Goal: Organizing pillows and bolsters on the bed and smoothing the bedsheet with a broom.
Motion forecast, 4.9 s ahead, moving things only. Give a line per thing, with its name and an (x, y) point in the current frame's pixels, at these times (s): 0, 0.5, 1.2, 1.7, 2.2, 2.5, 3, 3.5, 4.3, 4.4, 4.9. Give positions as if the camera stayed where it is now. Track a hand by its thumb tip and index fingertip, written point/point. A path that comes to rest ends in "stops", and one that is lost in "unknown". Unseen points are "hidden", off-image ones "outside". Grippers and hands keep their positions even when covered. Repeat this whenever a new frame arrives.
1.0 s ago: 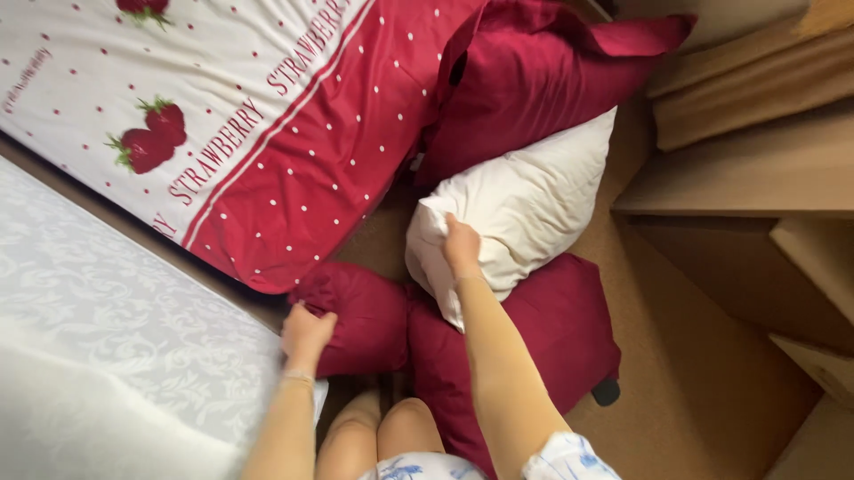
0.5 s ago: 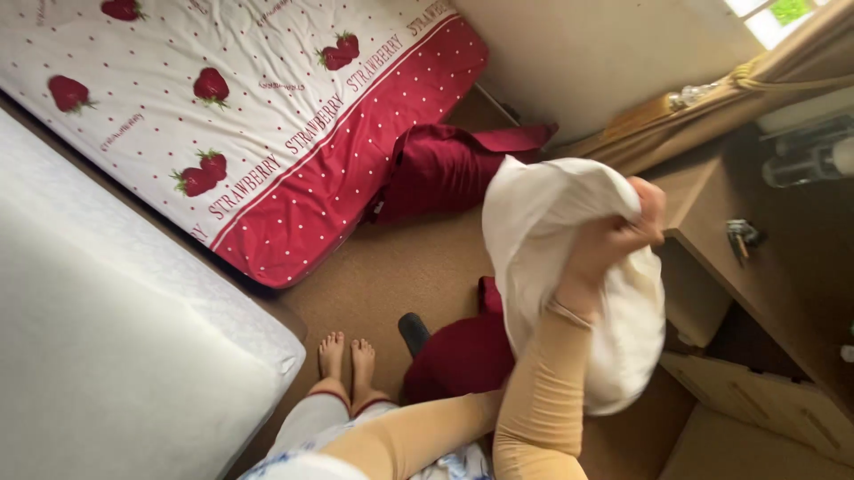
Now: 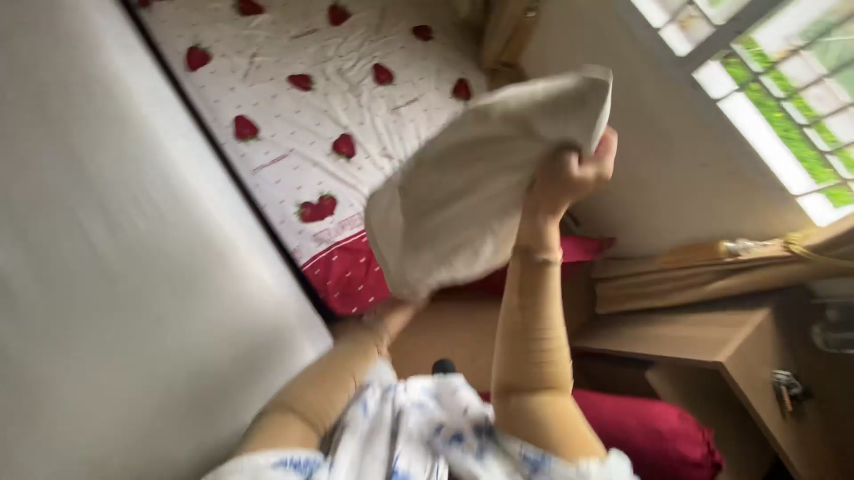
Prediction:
white pillow: (474, 187) (262, 33) outside outside outside outside outside outside outside outside outside
left hand: (409, 242)/(399, 224) outside/(153, 1) outside outside outside outside outside outside outside outside outside
right hand: (572, 131)/(576, 115) outside outside outside outside outside outside outside outside outside outside

